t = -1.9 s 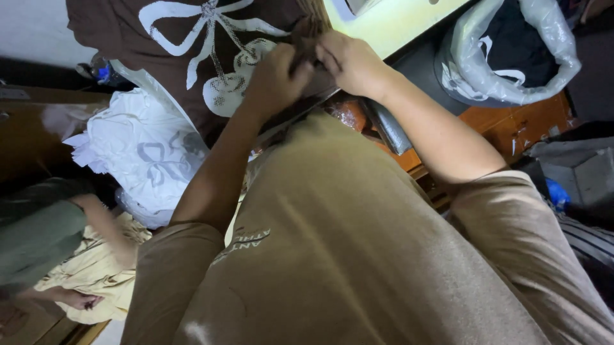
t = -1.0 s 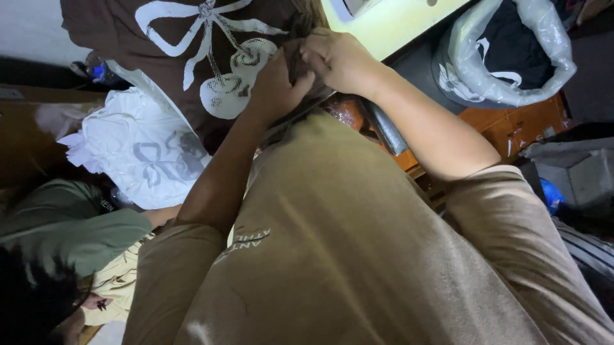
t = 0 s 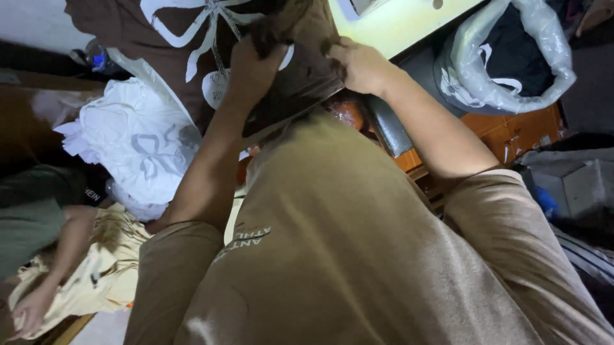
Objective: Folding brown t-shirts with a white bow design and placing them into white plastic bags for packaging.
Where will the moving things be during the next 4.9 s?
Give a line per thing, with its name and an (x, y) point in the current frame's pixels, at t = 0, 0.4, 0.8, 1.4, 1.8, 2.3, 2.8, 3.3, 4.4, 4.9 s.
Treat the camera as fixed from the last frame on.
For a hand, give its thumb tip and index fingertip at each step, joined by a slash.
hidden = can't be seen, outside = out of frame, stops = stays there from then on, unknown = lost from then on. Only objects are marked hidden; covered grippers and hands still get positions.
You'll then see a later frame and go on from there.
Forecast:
bundle of brown bow-print t-shirts: (206, 40) (209, 40) (208, 41) (204, 40) (199, 36) (210, 33) (215, 39) (226, 31) (392, 185) (455, 156)
left hand: (286, 46)/(278, 47) (302, 55)/(293, 40) (290, 55)/(281, 64) (293, 62)/(288, 41) (282, 78)/(277, 52) (297, 82)/(297, 82) (148, 55)/(170, 44) (145, 41)/(147, 22) (346, 177)/(338, 169) (448, 127)/(423, 130)
right hand: (341, 69)/(327, 56) (335, 57)/(334, 58) (333, 88)/(323, 71) (308, 49)/(304, 54) outside outside outside/(284, 11) outside (425, 227)/(417, 229) (493, 194)/(477, 191)

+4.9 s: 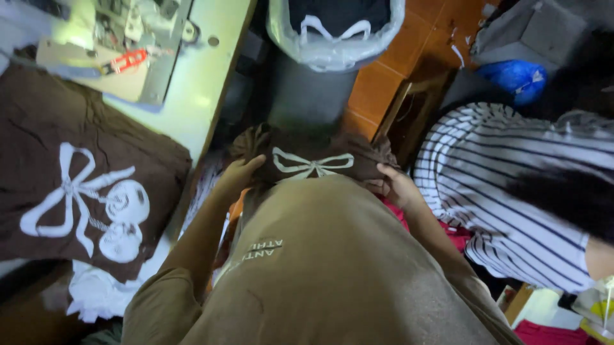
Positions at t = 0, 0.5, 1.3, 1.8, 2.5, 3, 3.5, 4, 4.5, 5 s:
bundle of brown bow-print t-shirts: (313, 158) outside outside outside outside outside (319, 7) (315, 39) (307, 32) (334, 43)
white translucent plastic bag: (336, 31) (336, 31) (336, 31) (346, 51) (352, 12) (349, 11) (336, 21) (335, 57) (329, 51) (320, 41)
left hand: (268, 154)/(264, 160) (287, 8)/(290, 8) (355, 24)/(349, 4) (385, 11)/outside (388, 22)/(380, 20) (401, 4)/(393, 1) (298, 35)/(292, 29) (281, 60)/(284, 60) (269, 23)/(276, 27) (298, 32)/(298, 29)
right hand: (377, 163)/(373, 161) (446, 12)/(435, 16) (403, 2)/outside (391, 6)/outside outside outside (374, 52)/(381, 42) (378, 85)/(389, 76) (287, 42)/(286, 13) (274, 48)/(276, 38)

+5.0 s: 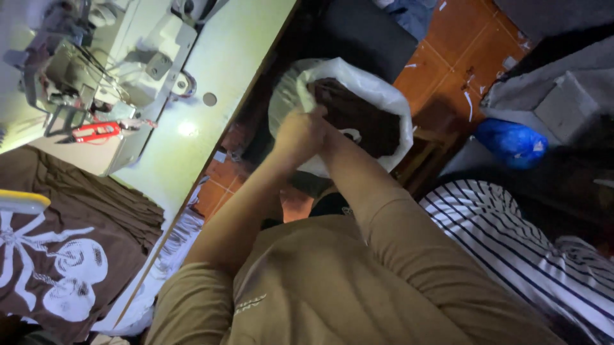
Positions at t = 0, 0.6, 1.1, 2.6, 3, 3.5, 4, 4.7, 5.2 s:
bundle of brown bow-print t-shirts: (357, 120) (357, 123) (355, 122) (352, 143) (332, 119) (304, 130) (326, 126) (328, 124) (328, 135)
white translucent plastic bag: (342, 117) (352, 124) (345, 125) (351, 126) (332, 111) (325, 118) (321, 107) (334, 111) (335, 113)
left hand: (321, 123)/(321, 116) (315, 76)/(308, 81) (319, 68)/(302, 79) (265, 92)/(276, 82) (363, 150)/(374, 141) (389, 154)/(392, 151) (310, 116)/(308, 113) (282, 130)/(284, 135) (278, 146)/(278, 150)
right hand: (289, 111)/(293, 97) (314, 123)/(317, 113) (299, 122)/(305, 103) (446, 150)/(462, 148) (427, 130)/(427, 131) (424, 141)/(424, 131) (360, 138)/(367, 135) (304, 146)/(311, 124) (354, 206)/(353, 197)

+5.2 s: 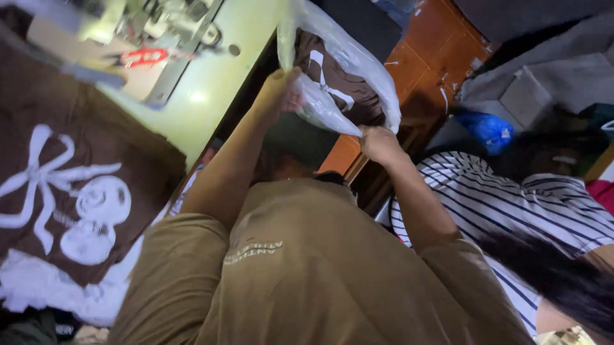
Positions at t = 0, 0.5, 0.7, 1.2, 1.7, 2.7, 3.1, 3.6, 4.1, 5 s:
bundle of brown bow-print t-shirts: (67, 177) (67, 177) (67, 177) (77, 193) (74, 198) (72, 198) (76, 199) (72, 198) stops
left hand: (301, 76)/(298, 85) (238, 241)/(238, 234) (199, 259)/(199, 250) (137, 223)/(136, 214) (126, 206)/(118, 223) (101, 205)/(97, 226) (91, 214)/(81, 236) (101, 210)/(91, 230) (96, 209)/(98, 220) (123, 207)/(121, 216)
right hand: (363, 141)/(360, 137) (265, 182)/(257, 172) (196, 202)/(182, 203) (150, 202)/(145, 203) (134, 201)/(126, 202) (136, 204)/(127, 204) (153, 199)/(143, 198) (132, 205)/(128, 206) (139, 208)/(129, 206) (110, 205)/(107, 207)

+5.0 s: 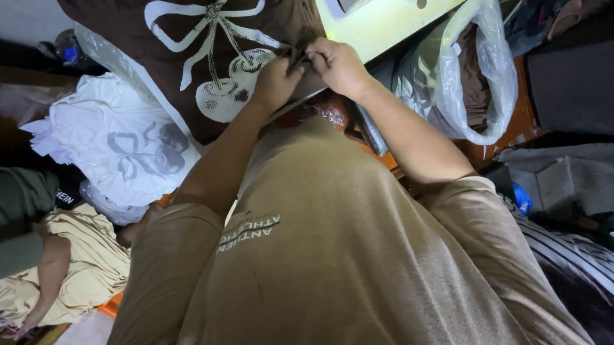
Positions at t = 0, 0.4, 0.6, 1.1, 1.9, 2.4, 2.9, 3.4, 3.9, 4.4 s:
left hand: (302, 69)/(290, 78) (291, 55)/(276, 67) (297, 57)/(285, 70) (288, 50)/(288, 59) (286, 50)/(285, 60) (295, 48)/(285, 51) (286, 46)/(291, 53) (307, 65)/(296, 65) (290, 50)/(290, 54) (310, 63)/(299, 61)
right hand: (314, 55)/(308, 56) (328, 84)/(323, 80) (335, 78)/(336, 86) (324, 87)/(314, 72) (325, 72)/(316, 65) (322, 56)/(315, 59) (326, 88)/(316, 71) (312, 49)/(310, 49) (321, 77)/(318, 68) (314, 49)/(315, 51)

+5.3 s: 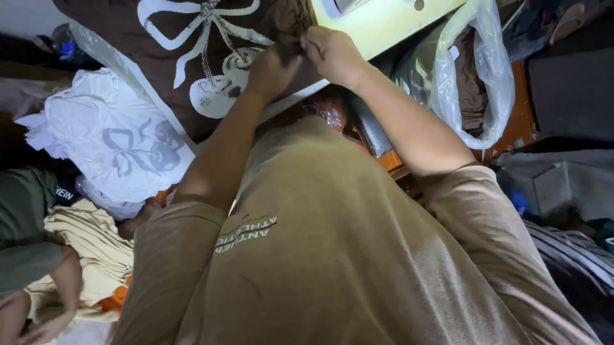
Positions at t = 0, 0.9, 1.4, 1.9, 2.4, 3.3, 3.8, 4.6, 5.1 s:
bundle of brown bow-print t-shirts: (208, 46) (206, 41) (185, 21) (200, 32) (202, 33) (316, 111) (397, 158) (393, 194) (543, 102)
left hand: (300, 58)/(296, 56) (285, 53)/(279, 46) (265, 65)/(262, 54) (275, 66)/(276, 63) (119, 35)/(144, 28) (240, 81)/(221, 77) (348, 147)/(331, 129) (373, 184)/(358, 171) (518, 43)/(502, 41)
right hand: (309, 45)/(308, 50) (302, 39)/(299, 39) outside outside outside/(270, 7) (400, 109)/(403, 102) (435, 196)/(437, 187) (422, 234)/(418, 225) (550, 177)/(544, 165)

